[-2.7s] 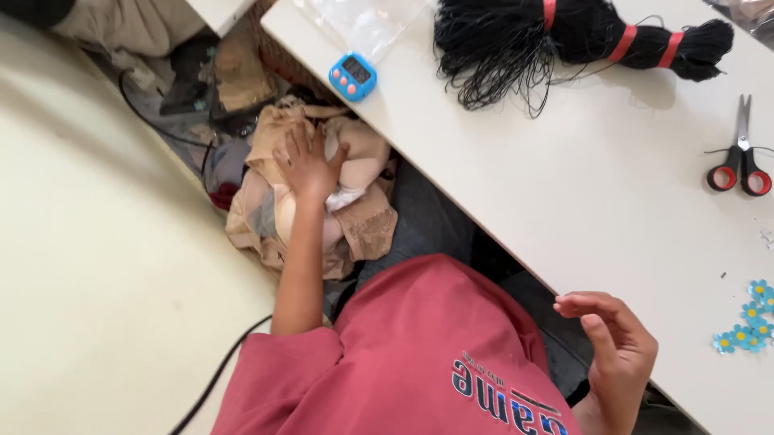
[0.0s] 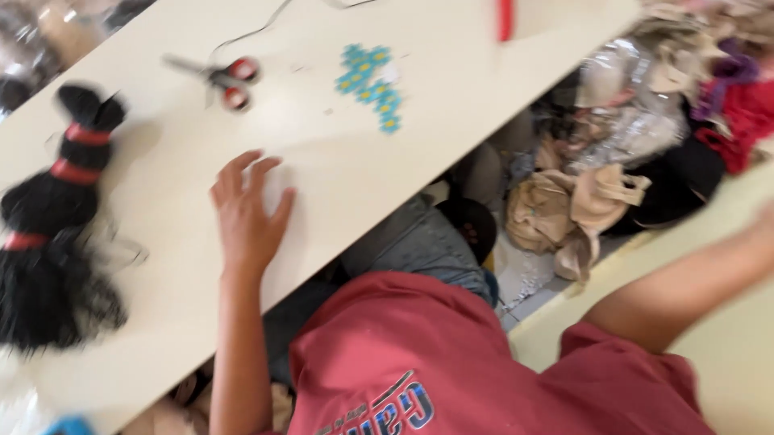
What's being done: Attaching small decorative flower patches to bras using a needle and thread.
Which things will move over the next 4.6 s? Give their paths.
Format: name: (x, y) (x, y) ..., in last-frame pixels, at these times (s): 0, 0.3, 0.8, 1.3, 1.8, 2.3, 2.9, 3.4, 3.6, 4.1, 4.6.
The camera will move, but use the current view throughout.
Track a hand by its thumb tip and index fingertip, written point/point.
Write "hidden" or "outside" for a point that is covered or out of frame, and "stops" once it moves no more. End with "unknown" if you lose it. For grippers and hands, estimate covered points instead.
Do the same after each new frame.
black lace bra: (680, 184) (680, 184) (680, 184) (660, 180) outside (773, 212) (418, 233) (352, 258) (303, 277) (292, 254) (311, 255)
beige bra: (599, 203) (599, 203) (551, 204) (557, 210) stops
left hand: (287, 194)/(275, 167) (285, 189)/(271, 167) (291, 184)/(276, 164) (287, 187)/(272, 166) (286, 192)/(272, 172) (276, 198)/(262, 174) (360, 272)/(351, 257) (218, 273)/(227, 275) (185, 275)/(202, 279) (232, 259)/(231, 223) (201, 286)/(201, 254)

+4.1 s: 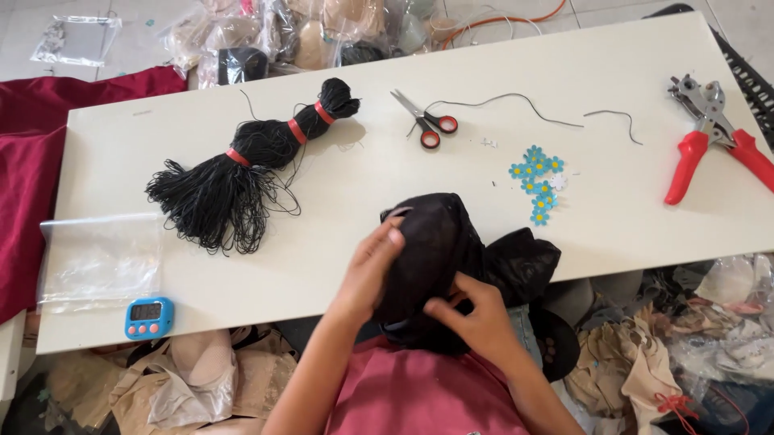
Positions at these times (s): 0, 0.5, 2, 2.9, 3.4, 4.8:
black lace bra: (445, 266) (446, 277) (433, 312) (390, 279) (392, 268) (348, 259)
left hand: (405, 243)/(412, 217) (346, 251)/(363, 228) (274, 253)/(281, 265) (278, 165)/(286, 163) (320, 273)/(316, 237) (405, 232)/(396, 212)
right hand: (428, 307)/(438, 290) (536, 268)/(527, 255) (565, 351)/(577, 334) (441, 146)/(454, 160) (443, 203)/(442, 190) (421, 235)/(411, 219)

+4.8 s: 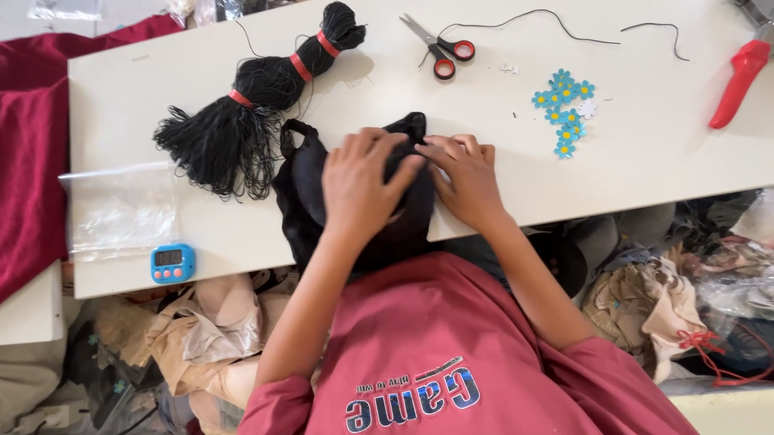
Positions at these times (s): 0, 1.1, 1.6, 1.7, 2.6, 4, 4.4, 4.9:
red and black scissors: (438, 47) (458, 68) (484, 58) (473, 63) (449, 77) (442, 127) (435, 127) (433, 130)
long black thread: (538, 11) (538, 11) (526, 23) (509, 33) (431, 116) (392, 92) (387, 96) (395, 107)
left hand: (414, 162)/(404, 143) (431, 83)/(424, 72) (437, 75)/(428, 79) (422, 75)/(421, 85) (414, 118)/(416, 108) (366, 99)/(368, 87) (368, 102)/(366, 91) (387, 111)/(378, 117)
right hand: (432, 169)/(420, 153) (458, 97)/(480, 90) (480, 70)/(475, 59) (469, 75)/(466, 69) (431, 93)/(443, 81) (451, 145)/(437, 149) (445, 144)/(446, 151) (441, 147)/(427, 151)

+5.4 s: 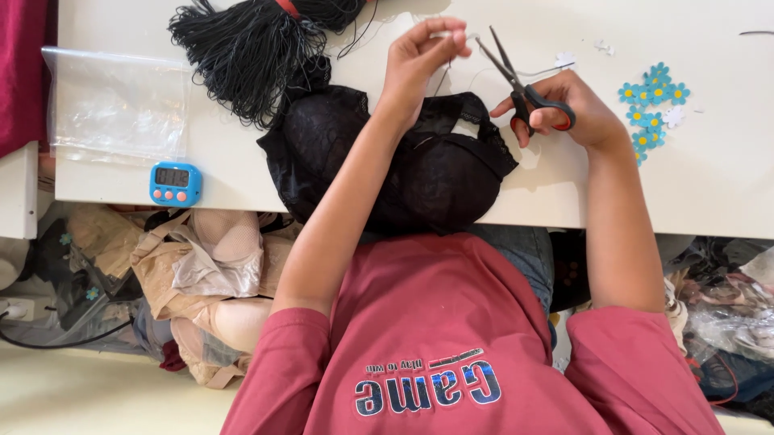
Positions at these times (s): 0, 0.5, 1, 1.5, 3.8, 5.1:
red and black scissors: (521, 92) (523, 85) (521, 87) (514, 94) hidden (545, 23)
long black thread: (472, 37) (481, 50) (509, 39) (513, 60) (489, 32) (504, 84)
left hand: (463, 38)/(464, 26) (483, 32)/(470, 37) (489, 64)/(502, 28) (475, 81)/(510, 54) (479, 33)/(469, 41) (446, 45)/(461, 23)

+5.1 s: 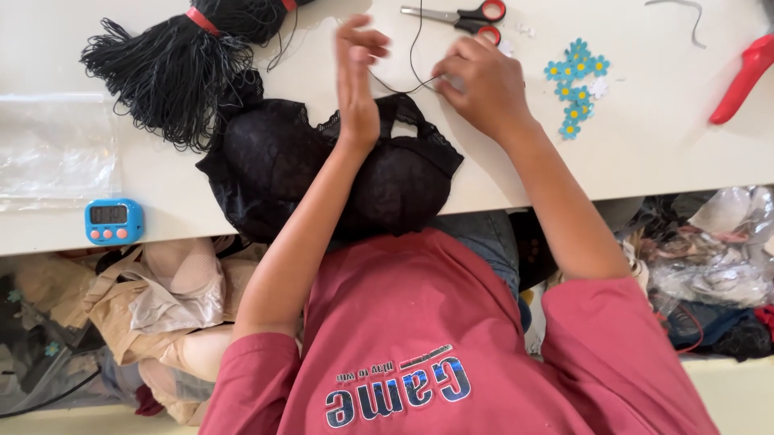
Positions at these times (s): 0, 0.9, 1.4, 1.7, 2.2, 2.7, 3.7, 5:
long black thread: (433, 80) outside outside outside outside outside (454, 1) (433, 9)
blue flower patch: hidden hidden hidden (588, 53) (578, 11) (459, 102) (441, 27) (432, 20)
left hand: (362, 50)/(375, 27) (364, 20)/(385, 3) (534, 21)/outside (593, 55)/(595, 43) (576, 11)/(574, 7) (452, 101)/(452, 103) (436, 27)/(433, 15) (429, 21)/(428, 15)
right hand: (443, 78)/(441, 79) (669, 0)/outside outside outside outside outside outside/(445, 11) (435, 14)/(433, 13)

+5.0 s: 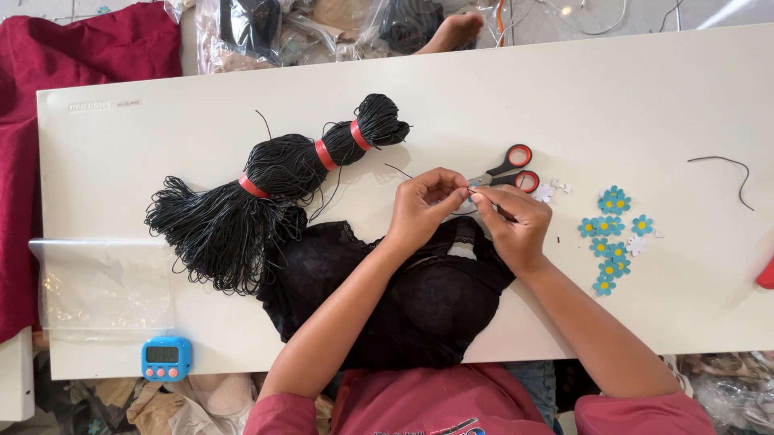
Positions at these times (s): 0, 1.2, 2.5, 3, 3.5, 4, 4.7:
right hand: (474, 192)/(472, 193) (484, 192)/(482, 199) (490, 188)/(475, 187) (478, 204)/(478, 201) (474, 202)/(477, 200) (470, 200)/(475, 199) (481, 194)/(478, 197)

